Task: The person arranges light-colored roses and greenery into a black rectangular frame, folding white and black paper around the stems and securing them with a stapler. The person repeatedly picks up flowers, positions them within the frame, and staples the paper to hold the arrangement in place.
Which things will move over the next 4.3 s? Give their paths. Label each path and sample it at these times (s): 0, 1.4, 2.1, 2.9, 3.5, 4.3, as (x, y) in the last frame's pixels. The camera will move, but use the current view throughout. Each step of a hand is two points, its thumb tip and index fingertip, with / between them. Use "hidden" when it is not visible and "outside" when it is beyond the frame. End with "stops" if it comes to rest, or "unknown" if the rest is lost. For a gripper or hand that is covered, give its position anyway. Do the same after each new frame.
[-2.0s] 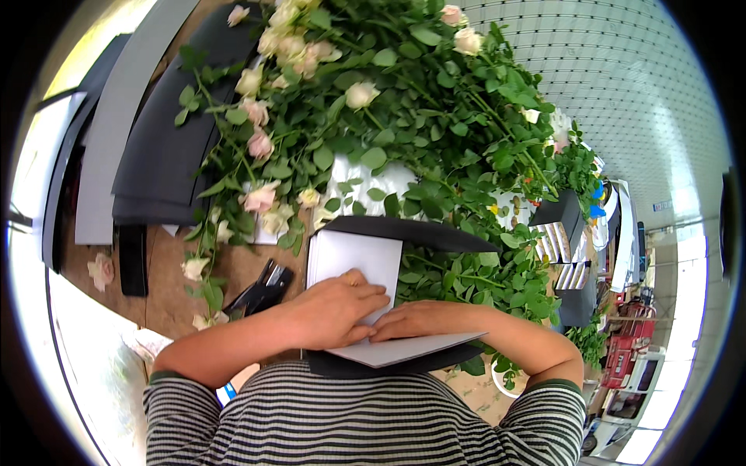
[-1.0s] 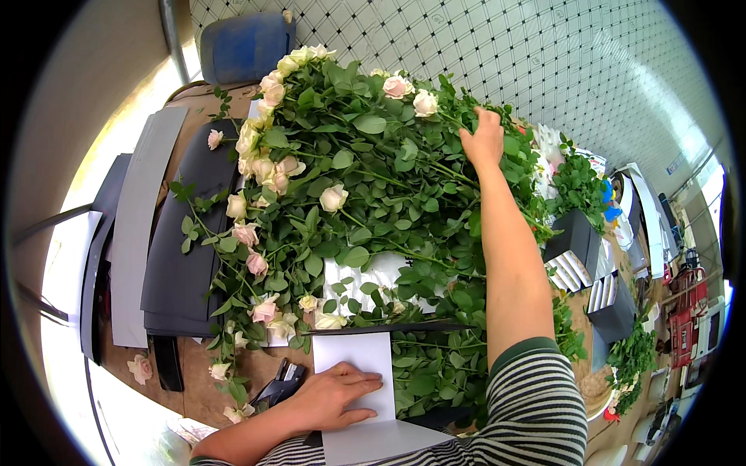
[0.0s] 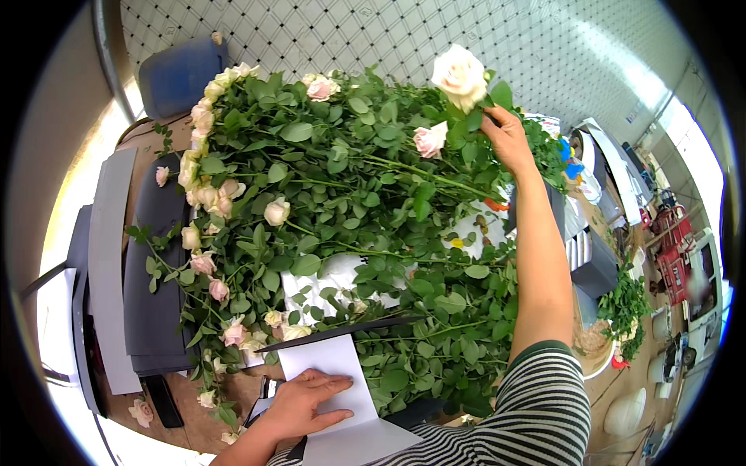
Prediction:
folded white paper sheet: (330, 390) (333, 425) (331, 415) (349, 447) (344, 454) (344, 454)
cream rose: (459, 77) (352, 418) (351, 421) (345, 419) (346, 422) hidden
pair of cream and blush roses: hidden hidden (173, 174) (283, 386) (312, 372) (328, 383)
left hand: (350, 414)/(351, 384) (356, 430)/(356, 415) (354, 429)/(356, 415) (351, 425)/(348, 412) (339, 433)/(341, 419) (341, 426)/(333, 397)
right hand: (476, 118)/(470, 105) (421, 401)/(403, 396) (324, 174)/(317, 163) (489, 340)/(477, 331) (393, 375)/(375, 358) (370, 399)/(358, 392)

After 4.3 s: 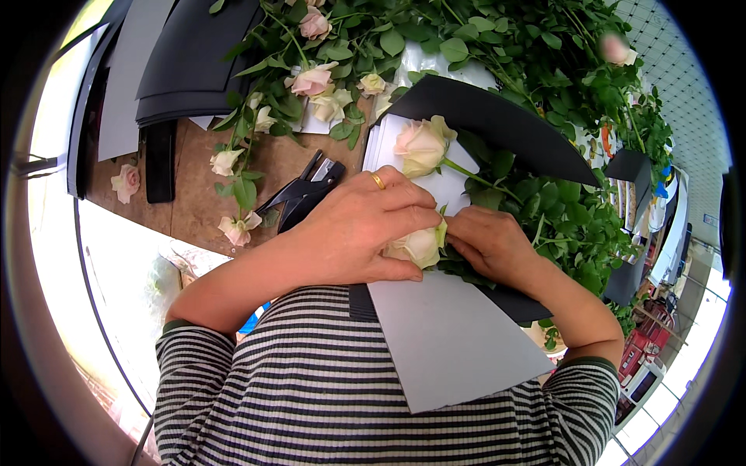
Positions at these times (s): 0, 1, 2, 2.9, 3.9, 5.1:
pair of cream and blush roses: (420, 196) (423, 230) (417, 225) (421, 226) (424, 234) (423, 235)
cream-peach rose: hidden hidden (502, 99) (428, 162) (421, 172) (427, 165)
pale blush rose: hidden hidden hidden hidden outside (442, 142)
left hand: (414, 263)/(432, 218) (421, 272)/(445, 184) (409, 266)/(429, 194) (405, 269)/(431, 194) (416, 267)/(445, 191) (408, 264)/(432, 200)
right hand: (450, 240)/(444, 225) (473, 214)/(453, 200) (618, 211)/(621, 184) (472, 179)/(455, 159) (473, 17)/(461, 3) (487, 163)/(480, 147)

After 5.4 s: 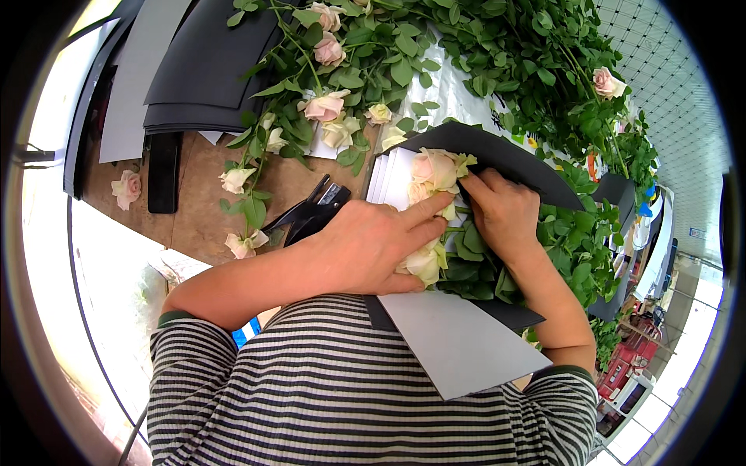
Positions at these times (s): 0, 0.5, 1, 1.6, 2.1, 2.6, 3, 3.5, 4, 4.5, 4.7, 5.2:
black wrapping paper: (490, 151) (490, 151) (490, 151) (490, 151) (455, 167) (447, 183) (444, 196) (450, 200) (467, 216) (450, 230) (448, 227) (441, 218)
folded white paper sheet: (455, 336) (457, 332) (432, 221) (423, 218) (423, 236) (422, 251) (431, 265) (414, 265) (414, 265) hidden hidden hidden
left hand: (410, 284)/(434, 227) (406, 280)/(431, 222) (410, 223)/(437, 193) (448, 253)/(460, 196) (454, 252)/(459, 202) (453, 258)/(450, 218) (439, 267)/(437, 240) (408, 213)/(383, 216) (406, 221)/(399, 203) (397, 207)/(395, 202) (395, 192)/(391, 197) (413, 206)/(386, 208)
right hand: (476, 189)/(464, 177) (524, 340)/(500, 307) (472, 207)/(467, 228) (486, 155)/(509, 133) (484, 195)/(494, 191) (478, 214)/(478, 205) (467, 233)/(464, 221) (450, 242)/(448, 232) (451, 313)/(466, 302) (447, 246)/(463, 240) (445, 241)/(464, 235) (435, 230)/(463, 219)

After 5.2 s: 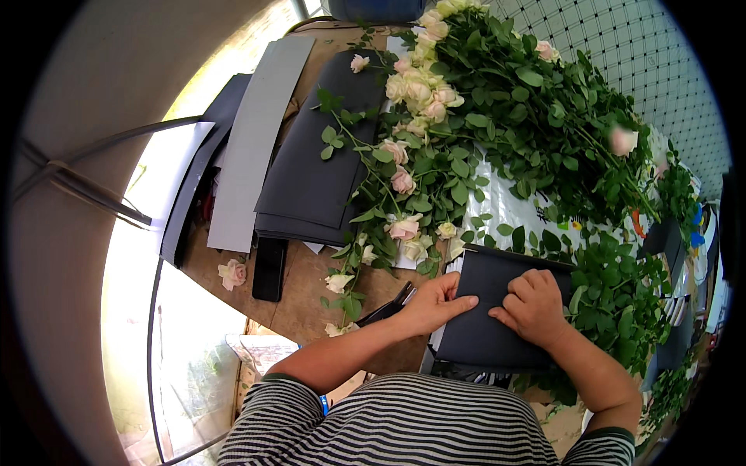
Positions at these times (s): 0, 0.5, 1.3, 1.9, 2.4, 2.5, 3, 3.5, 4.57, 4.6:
black plier stapler: (388, 308) (411, 308) (404, 316) (439, 303) (396, 241) (408, 248) (423, 252) (418, 255) (395, 334) (388, 331)
left hand: (475, 298)/(455, 302) (427, 324)/(415, 296) (357, 334)/(403, 301) (408, 322)/(411, 289) (353, 249)/(392, 227) (368, 243)/(408, 226) (399, 253)/(420, 224) (379, 260)/(407, 235) (366, 332)/(392, 315) (358, 330)/(382, 309)
right hand: (494, 314)/(515, 303) (491, 298)/(516, 254) (496, 294)/(517, 251) (494, 293)/(517, 249) (495, 297)/(519, 255) (496, 297)/(520, 256) (496, 297)/(520, 257) (498, 292)/(520, 255) (498, 288)/(517, 259) (502, 284)/(516, 258)

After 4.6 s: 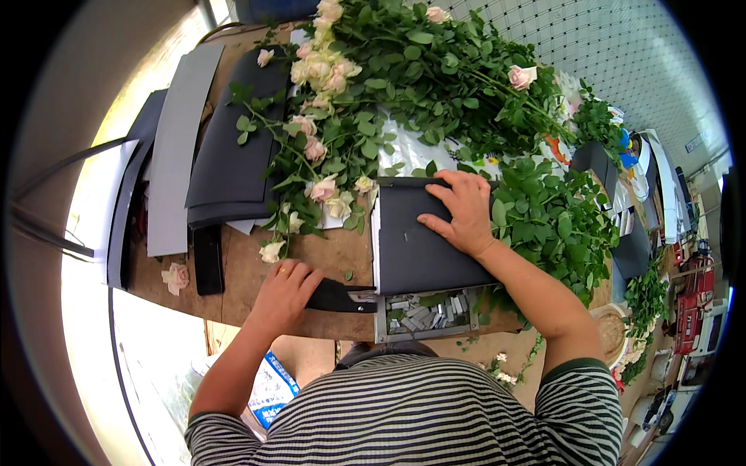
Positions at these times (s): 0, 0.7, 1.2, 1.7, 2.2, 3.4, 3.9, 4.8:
black wrapping paper: (429, 233) (466, 215) (442, 234) (443, 231) (440, 234) (435, 238) (468, 232) (607, 269)
black plier stapler: (333, 296) (391, 193) (508, 250) (491, 245) (500, 249) (324, 273) stops
left hand: (303, 299)/(319, 269) (455, 258)/(434, 193) (453, 275)/(457, 233) (452, 277)/(456, 231) (457, 280)/(459, 233) (377, 284)/(367, 272) (407, 271)/(398, 232) (517, 248)/(523, 189)
right hand: (426, 216)/(432, 188) (423, 247)/(440, 194) (534, 269)/(523, 246) (521, 261)/(512, 241) (520, 266)/(515, 245) (449, 290)/(461, 291) (529, 278)/(501, 269) (652, 312)/(648, 289)

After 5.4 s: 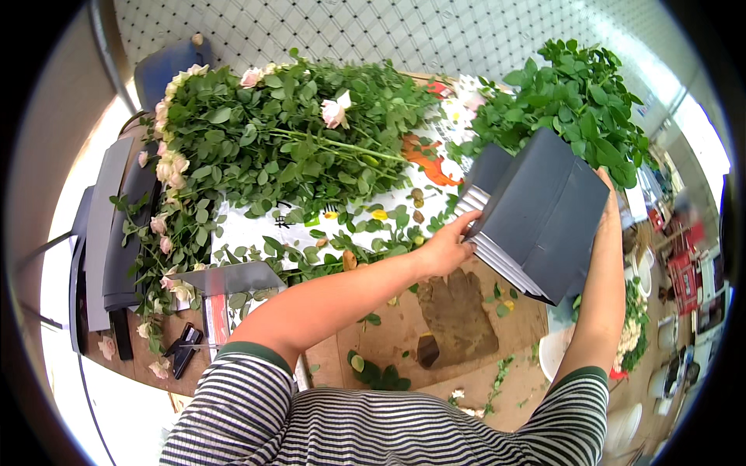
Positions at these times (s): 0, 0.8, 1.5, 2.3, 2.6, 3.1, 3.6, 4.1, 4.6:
black wrapping paper: (542, 216) (517, 199) (546, 207) stops
pink rose: (336, 111) (381, 89) (436, 69) (495, 99) (535, 125) (431, 199) hidden hidden hidden
left hand: (470, 246)/(479, 214) (350, 122)/(351, 100) (428, 29)/(445, 59) (381, 91)/(371, 79) (502, 154)/(516, 40) (422, 268)/(447, 115) (237, 234)/(251, 202) (251, 244)/(251, 225) (249, 254)/(248, 233)
right hand: (595, 163)/(581, 164) (568, 177)/(565, 182) (477, 110)/(475, 89) (647, 79)/(634, 60) (476, 139)/(486, 105) (412, 220)/(406, 168) (646, 408)/(662, 393) (549, 159)/(548, 150) (285, 92)/(282, 84)

